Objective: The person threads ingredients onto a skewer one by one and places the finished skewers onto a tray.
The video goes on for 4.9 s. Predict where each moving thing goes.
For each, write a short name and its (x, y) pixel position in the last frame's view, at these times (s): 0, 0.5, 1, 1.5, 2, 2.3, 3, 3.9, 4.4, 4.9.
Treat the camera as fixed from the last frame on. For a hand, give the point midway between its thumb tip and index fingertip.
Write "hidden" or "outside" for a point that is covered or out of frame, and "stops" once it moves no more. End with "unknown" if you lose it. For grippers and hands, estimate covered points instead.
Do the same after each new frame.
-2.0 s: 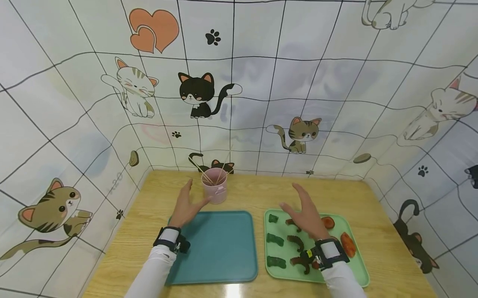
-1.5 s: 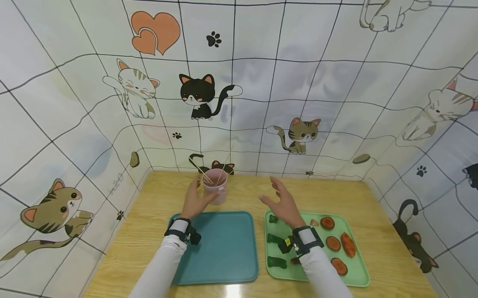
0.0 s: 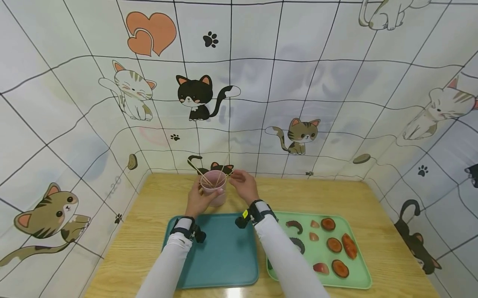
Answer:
thin wooden skewer: (223, 179) (223, 179) (223, 178) (227, 178) (235, 175) (242, 173) (267, 179) (262, 212) (260, 228) (258, 233)
left hand: (216, 183) (216, 183) (216, 183) (216, 184) (216, 183) (214, 182) (205, 192) (239, 217) (251, 239) (249, 248)
right hand: (234, 175) (231, 175) (234, 172) (240, 169) (250, 164) (258, 162) (283, 169) (284, 199) (277, 213) (273, 219)

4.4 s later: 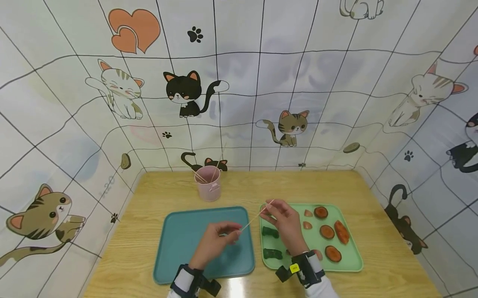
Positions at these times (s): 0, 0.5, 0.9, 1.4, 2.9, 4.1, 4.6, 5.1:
thin wooden skewer: (253, 219) (252, 224) (252, 226) (250, 227) (241, 223) (239, 222) (237, 221) (241, 216)
curved reddish-brown octopus tentacle: (290, 215) (290, 215) (290, 215) (290, 215) hidden (288, 212) (288, 207) (284, 194)
left hand: (244, 230) (243, 239) (244, 242) (242, 243) (233, 241) (231, 242) (229, 242) (233, 236)
right hand: (269, 204) (265, 210) (265, 211) (263, 212) (283, 201) (290, 214) (291, 209) (287, 194)

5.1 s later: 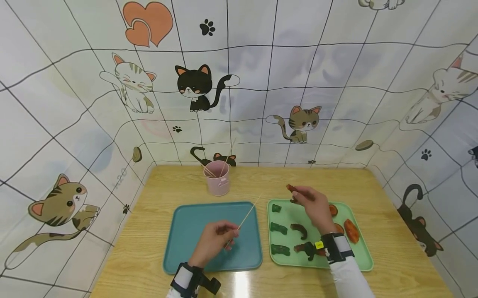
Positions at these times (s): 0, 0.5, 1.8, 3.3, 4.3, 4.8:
thin wooden skewer: (249, 212) (260, 202) (263, 196) (260, 193) stops
curved reddish-brown octopus tentacle: (294, 191) (289, 183) (284, 178) (280, 176) (263, 187) (250, 200)
left hand: (241, 231) (250, 221) (252, 213) (248, 207) stops
right hand: (296, 191) (294, 185) (289, 179) (285, 177) (267, 189) (255, 202)

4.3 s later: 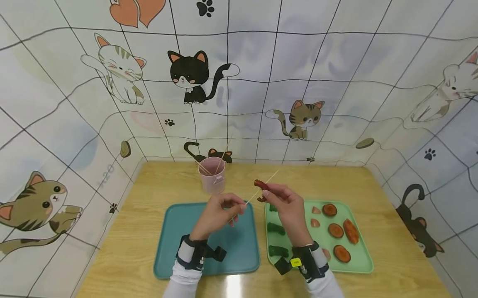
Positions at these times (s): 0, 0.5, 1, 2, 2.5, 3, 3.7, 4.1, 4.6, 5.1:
curved reddish-brown octopus tentacle: (263, 187) (249, 201) (249, 201) (248, 202) (244, 200) (244, 200) (243, 200) (243, 199) (245, 201) (247, 202)
curved brown octopus tentacle: (298, 228) (298, 228) (298, 228) (298, 228) (298, 228) (298, 228) (296, 227) (295, 223) (294, 207) (291, 186)
right hand: (268, 190) (254, 203) (255, 203) (257, 203) (284, 197) (297, 220) (301, 229) (299, 224) (298, 206) (297, 188)

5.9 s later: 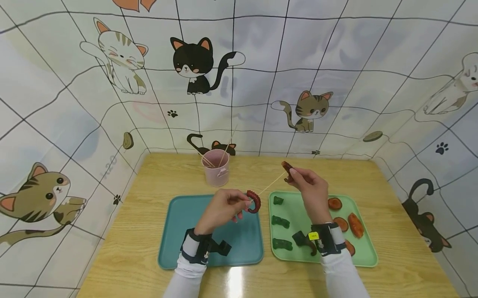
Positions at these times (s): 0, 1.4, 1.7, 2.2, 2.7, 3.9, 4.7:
curved brown octopus tentacle: (288, 169) (286, 168) (284, 172) (269, 186) (266, 189) stops
right hand: (295, 171) (291, 171) (287, 174) (273, 187) (269, 190) stops

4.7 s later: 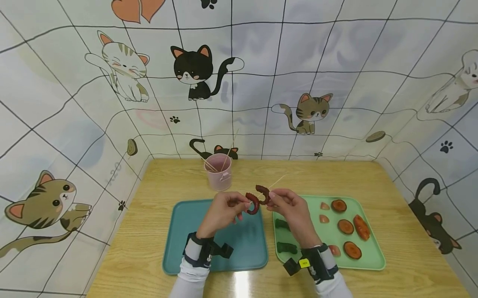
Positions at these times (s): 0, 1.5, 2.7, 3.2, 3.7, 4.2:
thin wooden skewer: (267, 190) (256, 185) (258, 185) (261, 186) stops
curved reddish-brown octopus tentacle: (255, 201) (246, 195) (248, 196) (250, 198) stops
curved brown octopus tentacle: (264, 192) (256, 185) (258, 187) (260, 188) stops
curved brown octopus tentacle: hidden (311, 245) (306, 213) (302, 182) (293, 172) (283, 170)
left hand: (253, 205) (244, 199) (246, 200) (248, 202) stops
right hand: (274, 193) (315, 248) (311, 213) (309, 182) (299, 173) (289, 172)

